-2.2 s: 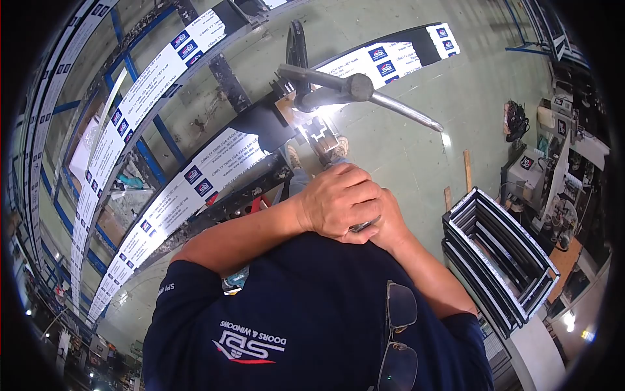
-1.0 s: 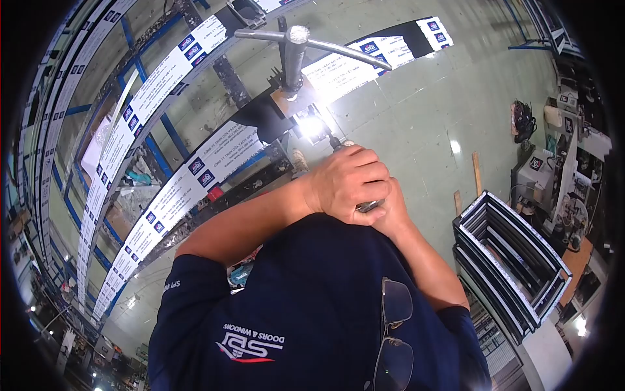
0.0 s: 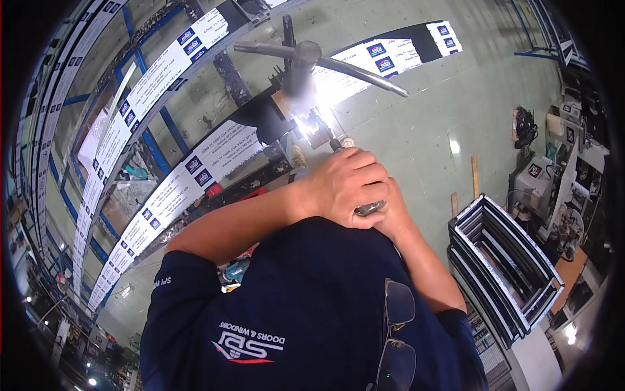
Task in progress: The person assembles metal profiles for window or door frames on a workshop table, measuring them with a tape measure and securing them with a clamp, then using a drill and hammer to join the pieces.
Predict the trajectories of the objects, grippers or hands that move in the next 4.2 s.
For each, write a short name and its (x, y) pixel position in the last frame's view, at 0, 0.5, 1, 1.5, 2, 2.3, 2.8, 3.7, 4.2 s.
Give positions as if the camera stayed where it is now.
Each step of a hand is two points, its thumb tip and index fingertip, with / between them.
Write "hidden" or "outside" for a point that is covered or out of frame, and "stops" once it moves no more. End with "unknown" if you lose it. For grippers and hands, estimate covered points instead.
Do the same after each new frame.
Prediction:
metal pneumatic drill: (360, 195) (365, 192) (364, 192) (365, 191) (367, 192) (370, 197) (370, 314) (235, 316) (212, 311)
left hand: (375, 210)/(375, 194) (380, 205)/(380, 190) (378, 206)/(378, 190) (379, 204)/(378, 189) (379, 205)/(380, 189) (380, 202)/(381, 184) (381, 291)/(372, 286) (212, 319)/(223, 315) (223, 305)/(215, 310)
right hand: (352, 197)/(352, 187) (355, 193)/(354, 182) (354, 194)/(353, 184) (354, 192)/(354, 184) (354, 193)/(354, 181) (357, 186)/(357, 172) (359, 275)/(347, 262) (407, 179)/(405, 171) (321, 207)/(315, 192)

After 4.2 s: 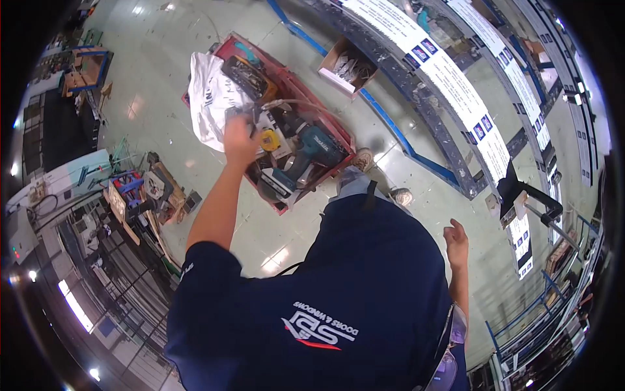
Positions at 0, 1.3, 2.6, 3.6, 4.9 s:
metal pneumatic drill: (241, 113) (247, 128) stops
yellow tape measure: (270, 140) (478, 247) (528, 269) (526, 265) (525, 262)
left hand: (255, 129)/(241, 118) (516, 278)/(514, 269) (531, 233)/(534, 229) (531, 228)/(531, 224) (531, 227)/(531, 223)
right hand: (446, 231)/(451, 221) (505, 284)/(522, 267) (530, 272)/(529, 271) stops

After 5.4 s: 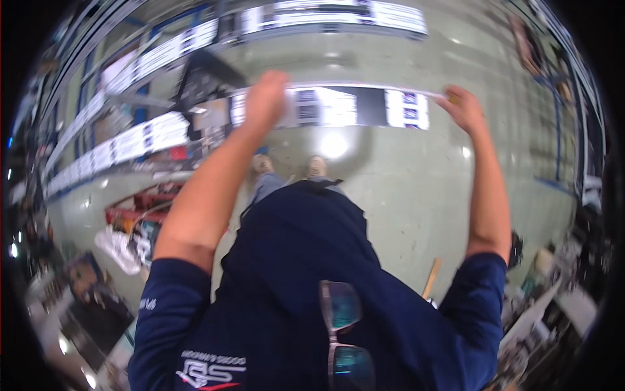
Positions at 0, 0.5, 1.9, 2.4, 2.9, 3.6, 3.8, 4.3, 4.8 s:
yellow tape measure: (453, 97) (377, 158) (149, 248) (149, 248) (149, 248) hidden hidden hidden hidden
metal-handled hammer: (311, 13) (311, 13) (311, 13) (311, 13) (311, 13) (311, 13) (301, 9) (301, 47) (244, 128)
left hand: (284, 85)/(286, 83) (290, 205)/(292, 192) (135, 259)/(134, 256) (118, 229)/(117, 226) (114, 239)/(114, 235) (165, 170)/(153, 130) (185, 151)/(172, 107) (205, 138)/(197, 93) (209, 137)/(211, 97)
right hand: (439, 102)/(445, 93) (343, 187)/(338, 147) (173, 226)/(171, 212) (152, 205)/(155, 197) (193, 194)/(198, 193) (299, 27)/(303, 13) (314, 12)/(314, 1) (297, 62)/(294, 71) (242, 149)/(250, 129)

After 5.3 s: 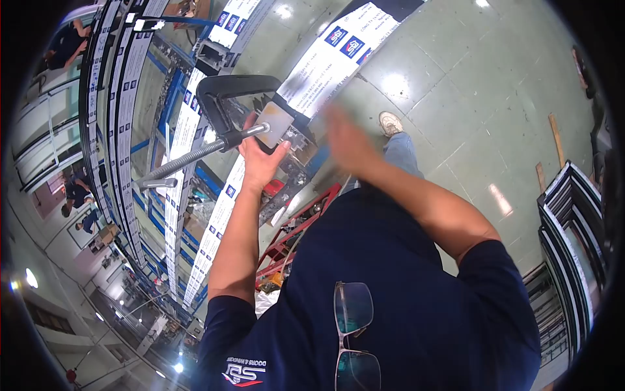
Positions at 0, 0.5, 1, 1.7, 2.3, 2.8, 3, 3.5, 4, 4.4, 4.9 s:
yellow tape measure: (308, 284) (308, 284) (308, 284) (308, 284) (308, 284) (308, 284) (308, 284) (308, 284) (308, 284) (309, 284) (293, 295)
metal-handled hammer: (326, 119) (310, 114) (319, 93) (334, 97) (329, 124) (320, 111) (335, 93) (363, 165) (279, 269) (293, 281) (272, 287)
left hand: (288, 144)/(253, 115) (287, 146)/(257, 116) (287, 149)/(253, 119) (286, 147)/(252, 117) (287, 144)/(260, 118) (287, 144)/(256, 118) (286, 145)/(257, 117) (278, 199)/(264, 200) (310, 290)/(303, 292) (298, 295)/(296, 297) (292, 295)/(288, 296)
right hand: (341, 114)/(336, 91) (332, 129)/(322, 106) (331, 120)/(320, 100) (352, 119)/(343, 98) (354, 142)/(343, 121) (337, 131)/(329, 109) (349, 120)/(340, 98) (387, 174)/(377, 167) (289, 271)/(285, 267) (299, 283)/(299, 278) (293, 292)/(279, 287)

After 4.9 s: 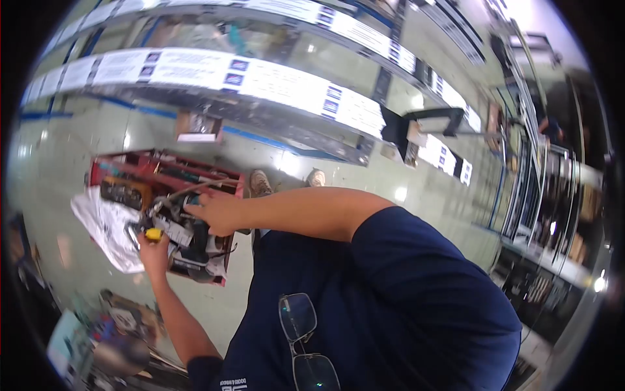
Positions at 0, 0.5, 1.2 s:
yellow tape measure: (153, 235) (340, 212) (495, 207)
left hand: (167, 235)/(154, 231) (318, 203)/(316, 186) (441, 153)/(433, 149)
right hand: (214, 234)/(191, 212) (331, 235)/(326, 185) (482, 203)/(482, 203)

